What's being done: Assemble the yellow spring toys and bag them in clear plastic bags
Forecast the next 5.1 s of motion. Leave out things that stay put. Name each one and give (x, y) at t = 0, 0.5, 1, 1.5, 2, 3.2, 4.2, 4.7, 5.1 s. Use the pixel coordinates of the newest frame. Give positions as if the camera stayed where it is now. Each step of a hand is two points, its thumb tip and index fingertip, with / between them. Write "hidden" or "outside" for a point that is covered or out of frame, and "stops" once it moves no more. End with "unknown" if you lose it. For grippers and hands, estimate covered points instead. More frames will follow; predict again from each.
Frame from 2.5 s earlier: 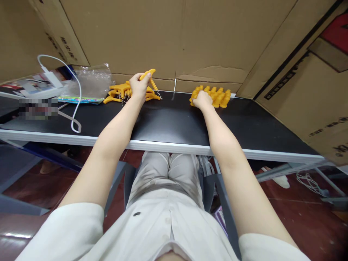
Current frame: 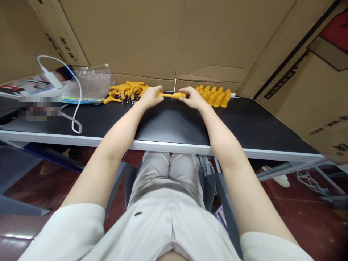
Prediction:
left hand: (161, 99)/(164, 94) (160, 99)/(163, 92) (159, 97)/(161, 92) (161, 98)/(163, 93) (162, 98)/(164, 93) (164, 98)/(163, 92) (161, 99)/(162, 93) (162, 98)/(165, 90) (162, 97)/(166, 87)
right hand: (177, 100)/(176, 91) (179, 91)/(183, 95) (177, 93)/(182, 93) (179, 79)/(182, 98) (179, 79)/(182, 95) (175, 87)/(180, 93) (171, 95)/(177, 86) (177, 96)/(177, 93) (177, 96)/(176, 92)

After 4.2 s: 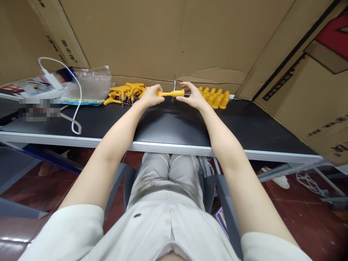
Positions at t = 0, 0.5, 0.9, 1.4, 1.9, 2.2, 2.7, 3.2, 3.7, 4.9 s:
yellow T-handle with metal spiral: (162, 94) (164, 94) (164, 92) (165, 92) (165, 93) (164, 94) (163, 95) (162, 93) (175, 95) (179, 94)
left hand: (160, 100)/(162, 94) (162, 100)/(164, 92) (162, 98)/(166, 88) (163, 98)/(166, 90) (163, 99)/(166, 89) (162, 100)/(165, 93) (163, 100)/(164, 96) (164, 99)/(165, 91) (160, 96)/(162, 85) (160, 97)/(163, 93)
right hand: (171, 97)/(176, 88) (176, 98)/(176, 95) (176, 97)/(176, 94) (178, 96)/(176, 91) (178, 96)/(176, 93) (175, 97)/(175, 94) (176, 98)/(175, 94) (177, 98)/(175, 92) (178, 99)/(179, 97) (182, 102)/(179, 103)

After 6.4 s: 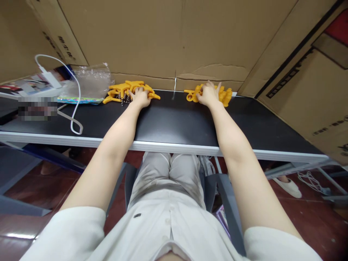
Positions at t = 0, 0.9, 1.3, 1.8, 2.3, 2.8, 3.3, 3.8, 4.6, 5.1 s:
yellow T-handle with metal spiral: (146, 88) (142, 73) (155, 98) (159, 106) (162, 100) (163, 95) (162, 90) stops
yellow flared plastic sleeve: hidden hidden hidden (196, 88) (192, 92) (184, 96) (182, 92) stops
left hand: (154, 99)/(150, 95) (146, 77)/(145, 74) (152, 78)/(150, 74) (157, 108)/(163, 108) (156, 102)/(160, 99) (159, 98)/(162, 94) (162, 96)/(165, 88) (161, 97)/(164, 88) (163, 97)/(164, 88) (165, 97)/(165, 87)
right hand: (196, 92)/(198, 91) (191, 100)/(194, 94) (193, 100)/(193, 94) (192, 91)/(194, 84) (193, 95)/(191, 88) (186, 100)/(185, 94) (179, 98)/(180, 90) (176, 85)/(185, 94) (178, 77)/(183, 95) (180, 77)/(181, 97)

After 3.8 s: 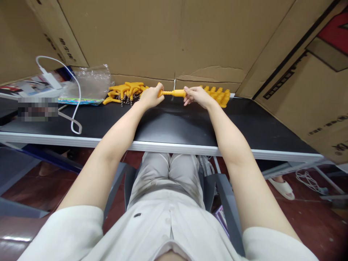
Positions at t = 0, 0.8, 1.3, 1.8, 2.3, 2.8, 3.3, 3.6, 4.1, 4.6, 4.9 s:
yellow T-handle with metal spiral: (162, 92) (162, 92) (163, 93) (162, 91) (163, 92) (163, 93) (180, 84) (181, 87) (183, 90) stops
yellow flared plastic sleeve: (179, 93) (179, 92) (179, 93) (178, 91) (178, 92) (179, 93) (187, 90) (186, 92) (185, 95) (184, 99) (184, 99)
yellow flared plastic sleeve: hidden hidden hidden hidden hidden hidden hidden hidden hidden (200, 101) (194, 105)
left hand: (161, 98)/(163, 89) (162, 98)/(164, 89) (164, 98)/(164, 89) (164, 97)/(163, 88) (164, 97)/(162, 90) (164, 98)/(163, 90) (159, 99)/(159, 86) (159, 100)/(159, 93) (158, 100)/(160, 98) (149, 99)/(147, 95) (151, 100)/(149, 101)
right hand: (175, 86)/(184, 95) (177, 79)/(181, 96) (178, 79)/(180, 98) (179, 95)/(180, 86) (179, 93)/(181, 90) (179, 90)/(183, 91) (182, 92)/(181, 86) (182, 96)/(177, 93) (184, 99)/(183, 94) (196, 91)/(197, 92) (191, 100)/(193, 97)

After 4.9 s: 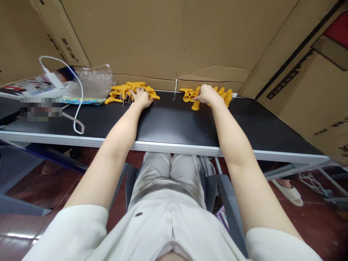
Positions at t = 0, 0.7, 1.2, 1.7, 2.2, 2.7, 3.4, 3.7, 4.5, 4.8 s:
yellow T-handle with metal spiral: (142, 87) (150, 75) (158, 82) (164, 91) (164, 95) (164, 94) (162, 91) stops
yellow flared plastic sleeve: (196, 105) (184, 104) (182, 98) (181, 96) (180, 95) (180, 96) (179, 92) stops
left hand: (152, 100)/(151, 101) (154, 79)/(153, 78) (164, 87)/(160, 82) (168, 96)/(165, 85) (163, 98)/(163, 91) (162, 99)/(164, 92) (161, 98)/(163, 87) stops
right hand: (193, 100)/(195, 96) (181, 100)/(186, 98) (182, 104)/(181, 99) (180, 101)/(177, 96) (178, 101)/(176, 95) (176, 100)/(175, 95) (177, 86)/(184, 93) (178, 82)/(184, 95) (179, 81)/(184, 93) (179, 78)/(183, 93)

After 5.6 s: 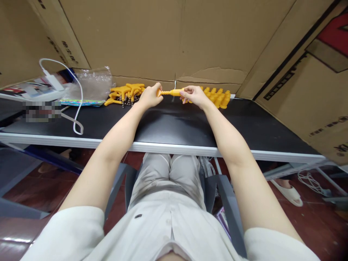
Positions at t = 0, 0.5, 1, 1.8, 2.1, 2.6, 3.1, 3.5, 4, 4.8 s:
left hand: (159, 99)/(162, 90) (160, 98)/(162, 89) (160, 101)/(161, 95) (164, 100)/(165, 91) stops
right hand: (172, 91)/(181, 93) (173, 85)/(183, 94) (175, 94)/(177, 92) (178, 100)/(179, 98) (179, 97)/(178, 92) stops

